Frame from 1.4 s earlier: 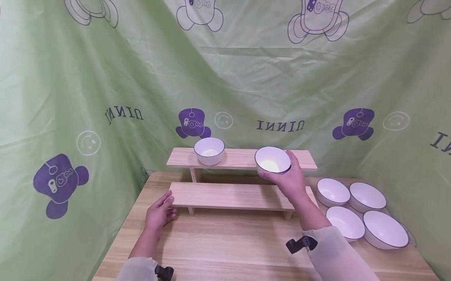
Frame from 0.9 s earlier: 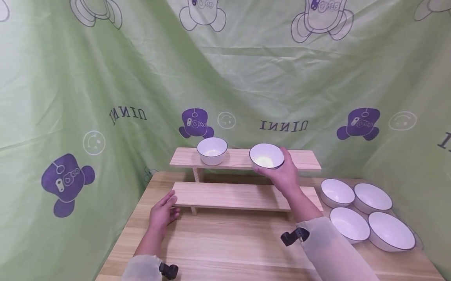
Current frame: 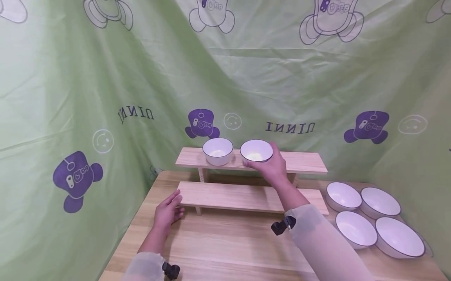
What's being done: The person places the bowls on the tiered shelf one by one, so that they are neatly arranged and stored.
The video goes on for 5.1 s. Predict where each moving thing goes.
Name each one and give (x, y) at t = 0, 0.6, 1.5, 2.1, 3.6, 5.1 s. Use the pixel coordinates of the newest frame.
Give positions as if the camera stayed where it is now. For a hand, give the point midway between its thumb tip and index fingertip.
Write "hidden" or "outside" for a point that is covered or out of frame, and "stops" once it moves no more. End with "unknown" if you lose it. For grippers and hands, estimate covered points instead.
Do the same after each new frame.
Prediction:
right hand: (259, 152) (257, 149) (261, 151) (270, 157) (312, 195) (356, 238)

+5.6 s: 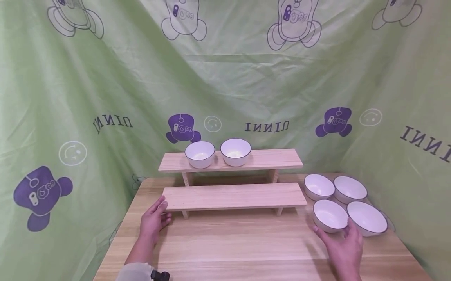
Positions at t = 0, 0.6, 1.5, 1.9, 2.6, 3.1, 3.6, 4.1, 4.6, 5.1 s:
white bowl with dark rim: (330, 216) (330, 216) (327, 213) (327, 213) (329, 209) (327, 204) (326, 198) (320, 190) (313, 182) (305, 172)
right hand: (336, 225) (336, 223) (333, 216) (333, 216) (334, 211) (332, 207) (333, 200) (327, 191) (319, 183) (310, 172)

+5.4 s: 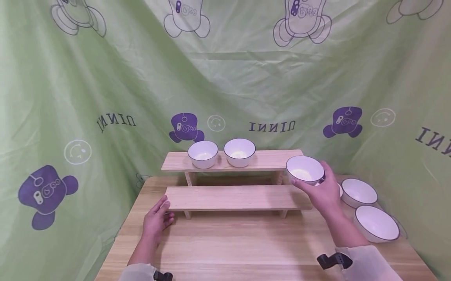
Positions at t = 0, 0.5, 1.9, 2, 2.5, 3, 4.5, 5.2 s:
white bowl with dark rim: (305, 171) (297, 166) (280, 154) (280, 154) (275, 151) stops
right hand: (311, 171) (303, 165) (285, 154) (284, 153) (279, 150) (278, 150) (296, 161) (304, 169)

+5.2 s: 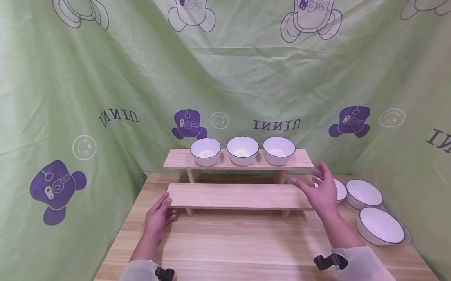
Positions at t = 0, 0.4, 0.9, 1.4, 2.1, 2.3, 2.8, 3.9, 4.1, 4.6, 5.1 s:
right hand: (309, 169) (312, 175) (318, 182) (323, 189) (336, 199) (338, 202) (350, 208) (379, 221) (383, 222) (388, 227) (384, 226)

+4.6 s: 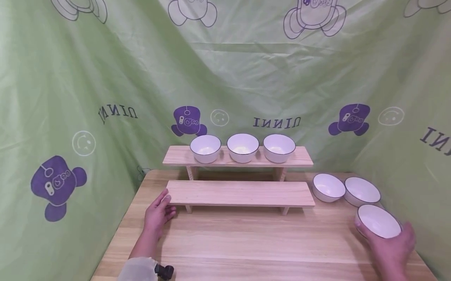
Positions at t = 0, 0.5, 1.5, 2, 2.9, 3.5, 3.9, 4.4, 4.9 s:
white bowl with dark rim: (378, 223) (378, 223) (379, 223) (376, 222) (366, 216) (352, 212) (344, 209) (333, 207) (324, 206)
right hand: (386, 225) (382, 223) (381, 222) (379, 221) (373, 218) (357, 214) (351, 211) (339, 208) (331, 209)

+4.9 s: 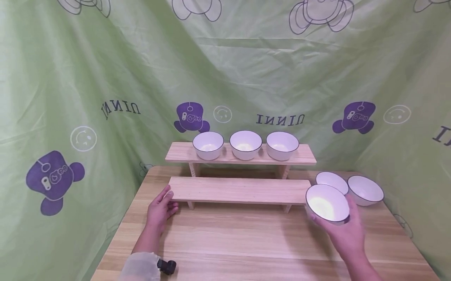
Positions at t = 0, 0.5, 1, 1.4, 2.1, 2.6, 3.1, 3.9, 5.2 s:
white bowl with dark rim: (327, 205) (317, 203) (306, 202) (299, 202) (283, 200) (269, 200) (254, 200) (232, 199) (210, 194)
right hand: (333, 208) (323, 206) (312, 204) (304, 204) (288, 202) (272, 202) (257, 202) (234, 199) (212, 195)

